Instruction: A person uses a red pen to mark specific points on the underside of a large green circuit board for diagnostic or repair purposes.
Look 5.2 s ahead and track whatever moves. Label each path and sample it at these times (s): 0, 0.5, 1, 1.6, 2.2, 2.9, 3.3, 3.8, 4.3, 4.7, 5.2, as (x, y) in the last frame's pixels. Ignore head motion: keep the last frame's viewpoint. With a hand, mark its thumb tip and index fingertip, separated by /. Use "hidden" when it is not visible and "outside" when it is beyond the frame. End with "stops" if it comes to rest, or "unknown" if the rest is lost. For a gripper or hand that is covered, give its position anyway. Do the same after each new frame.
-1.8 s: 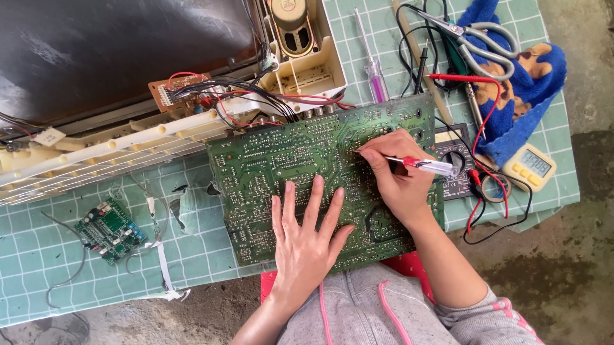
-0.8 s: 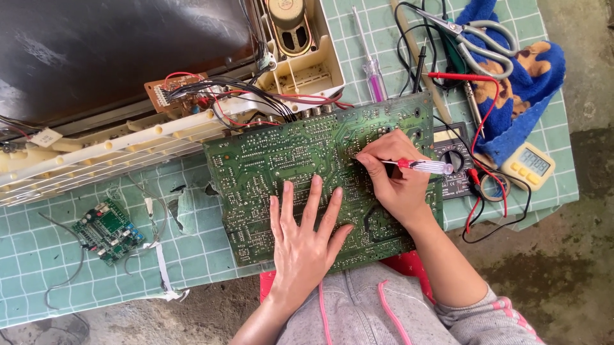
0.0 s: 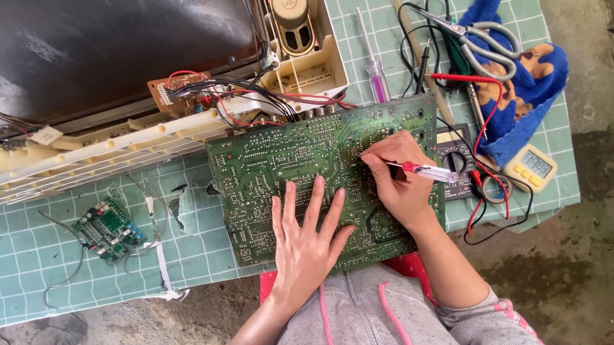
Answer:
screwdriver with red and clear handle: (409, 168) (393, 201) (397, 201) (394, 199) (389, 203) (421, 155) (406, 177) (406, 172) (388, 197) stops
right hand: (368, 155)/(367, 159) (361, 162)/(360, 173) (361, 165)/(373, 178) (357, 162)/(362, 172) (356, 164)/(364, 174) (368, 151)/(376, 151) (368, 163)/(367, 163) (364, 161)/(363, 161) (351, 171)/(357, 170) stops

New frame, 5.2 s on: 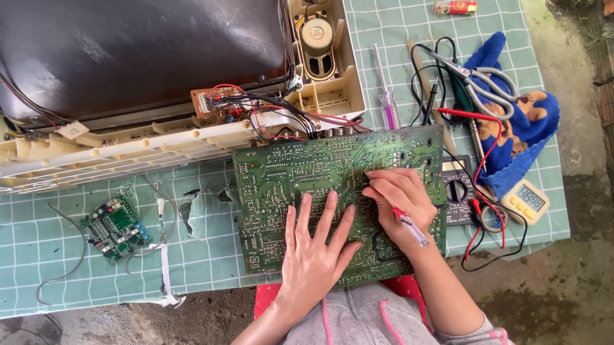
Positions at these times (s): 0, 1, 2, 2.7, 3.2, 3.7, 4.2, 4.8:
screwdriver with red and clear handle: (400, 215) (402, 212) (406, 206) (416, 193) (405, 210) (396, 209) (394, 220) (472, 238)
left hand: (362, 241)/(354, 206) (363, 242)/(354, 206) (362, 242)/(354, 206) (363, 242)/(355, 206) (359, 240)/(353, 209) (348, 244)/(349, 226) (334, 237)/(334, 222) (303, 226)/(290, 205)
right hand: (365, 190)/(371, 186) (366, 188)/(370, 186) (370, 184)/(371, 184) (376, 180)/(375, 180) (373, 182)/(375, 185) (382, 188)/(374, 168) (380, 197)/(373, 179) (462, 223)/(415, 206)

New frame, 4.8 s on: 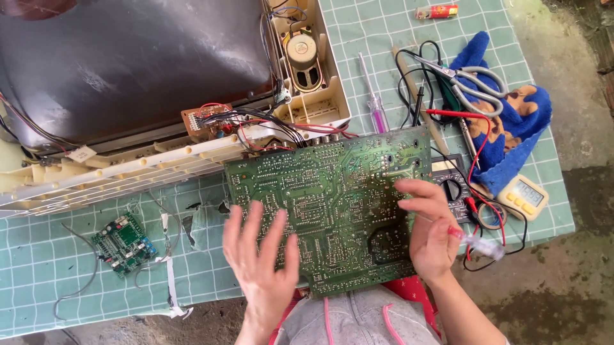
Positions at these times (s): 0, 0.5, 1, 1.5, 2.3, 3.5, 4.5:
screwdriver with red and clear handle: (457, 234) (389, 212) (382, 219) (379, 220) (375, 226) (376, 229) (387, 251)
left hand: (295, 231)/(280, 211) (298, 223)/(256, 195) (297, 221)/(264, 196) (353, 247)/(335, 207) (349, 240)/(337, 206) stops
right hand: (445, 220)/(401, 206) (363, 191)/(376, 202) (360, 191)/(371, 207) (360, 191)/(372, 207) (360, 192)/(371, 209) (362, 194)/(373, 213) (362, 212)/(363, 215)

